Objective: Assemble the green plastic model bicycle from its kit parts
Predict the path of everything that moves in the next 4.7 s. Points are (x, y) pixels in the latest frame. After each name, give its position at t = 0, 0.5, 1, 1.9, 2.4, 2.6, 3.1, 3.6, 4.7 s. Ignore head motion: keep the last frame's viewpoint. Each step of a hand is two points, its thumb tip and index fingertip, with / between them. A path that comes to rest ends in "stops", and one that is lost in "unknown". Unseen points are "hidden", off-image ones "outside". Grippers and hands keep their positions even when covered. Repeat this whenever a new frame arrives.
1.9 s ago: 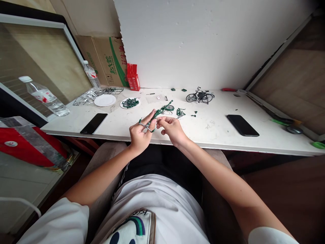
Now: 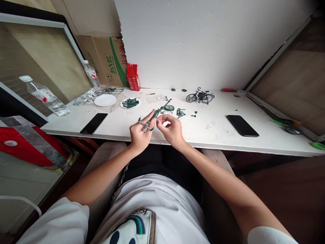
small black screwdriver: hidden hidden hidden (177, 119) (176, 119) (176, 119) (176, 119) (165, 118) hidden
left hand: (157, 121)/(156, 113) (155, 118)/(154, 111) (156, 119)/(154, 110) (158, 122)/(157, 114) (158, 123)/(157, 114) (159, 124)/(157, 113) (158, 123)/(157, 114) (153, 116)/(153, 112) (151, 117)/(143, 115)
right hand: (157, 120)/(157, 122) (157, 121)/(156, 122) (158, 121)/(157, 122) (156, 121)/(156, 122) (156, 121)/(156, 122) (156, 121)/(156, 123) (155, 121)/(156, 122) (162, 114)/(160, 119) (160, 119)/(159, 121)

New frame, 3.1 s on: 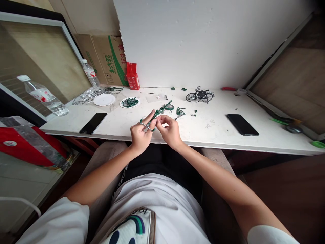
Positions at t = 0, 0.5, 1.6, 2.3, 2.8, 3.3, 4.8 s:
small black screwdriver: (176, 119) (165, 117) hidden (177, 121) stops
left hand: (158, 123)/(156, 114) (152, 115)/(153, 111) (150, 116)/(143, 115) (155, 116)/(155, 116) (154, 121)/(156, 117) (158, 122)/(157, 118) (161, 117)/(159, 116)
right hand: (155, 121)/(155, 122) (162, 113)/(160, 118) (160, 118)/(159, 120) (155, 130)/(148, 128) (199, 107)/(194, 100) unknown

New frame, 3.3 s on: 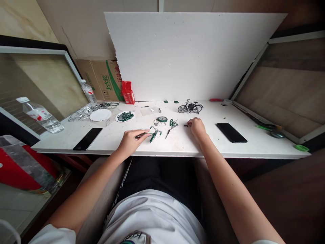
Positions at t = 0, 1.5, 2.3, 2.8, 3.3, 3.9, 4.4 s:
green model bicycle frame with front wheel: (150, 134) (148, 134) (145, 139) (146, 143) (145, 145) (145, 144) (147, 142)
tiny dark green model pedal: hidden hidden (152, 131) (154, 133) (154, 135) (153, 135) (152, 138)
left hand: (150, 136)/(150, 132) (152, 131)/(151, 129) (151, 132)/(146, 121) (152, 134)/(147, 122) (152, 135)/(148, 123) (152, 137)/(149, 124) (150, 138)/(149, 128)

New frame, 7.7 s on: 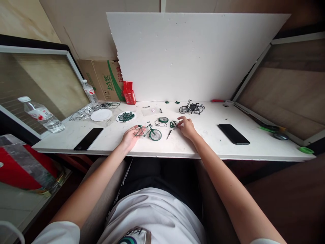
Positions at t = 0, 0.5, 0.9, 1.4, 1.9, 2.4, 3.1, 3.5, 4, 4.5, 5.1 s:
left hand: (139, 132)/(137, 126) (139, 132)/(137, 127) (139, 132)/(137, 126) (136, 129)/(135, 124) (155, 134)/(155, 132) (150, 129)/(151, 127) (149, 129)/(149, 131) (149, 129)/(150, 131) (149, 130)/(150, 131) (150, 130)/(150, 132) (151, 132)/(151, 133)
right hand: (180, 126)/(177, 120) (179, 126)/(175, 124) (181, 125)/(179, 120) (175, 120)/(176, 112) (157, 129)/(156, 121) (154, 131)/(157, 118) (169, 119)/(167, 119) (170, 126)/(165, 123) (167, 127)/(166, 126) (173, 127)/(170, 129) (169, 125)/(168, 127)

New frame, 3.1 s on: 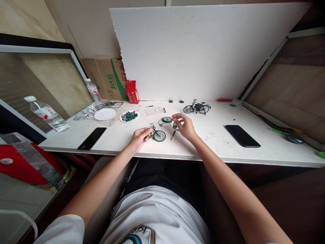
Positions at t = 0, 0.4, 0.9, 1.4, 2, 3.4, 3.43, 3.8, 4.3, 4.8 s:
left hand: (152, 130)/(152, 131) (153, 130)/(153, 132) (153, 130)/(153, 132) (154, 131)/(153, 133) (155, 133)/(154, 134) (155, 136)/(156, 136) (155, 136)/(156, 136) (155, 136)/(156, 136) stops
right hand: (173, 119)/(171, 119) (174, 127)/(169, 123) (171, 127)/(169, 127) (177, 127)/(174, 130) (173, 126)/(172, 127) (156, 132)/(155, 132) stops

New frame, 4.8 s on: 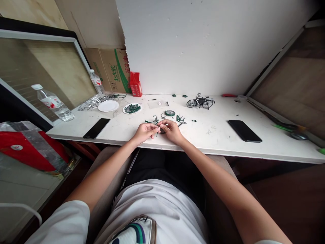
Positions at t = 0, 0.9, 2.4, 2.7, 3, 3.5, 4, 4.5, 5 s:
right hand: (160, 124)/(158, 125) (180, 124)/(178, 126) (166, 121)/(164, 122) (166, 121)/(164, 122) (165, 122)/(164, 122) (166, 120)/(168, 128) (165, 123)/(165, 125) (167, 121)/(167, 127) (165, 122)/(169, 127)

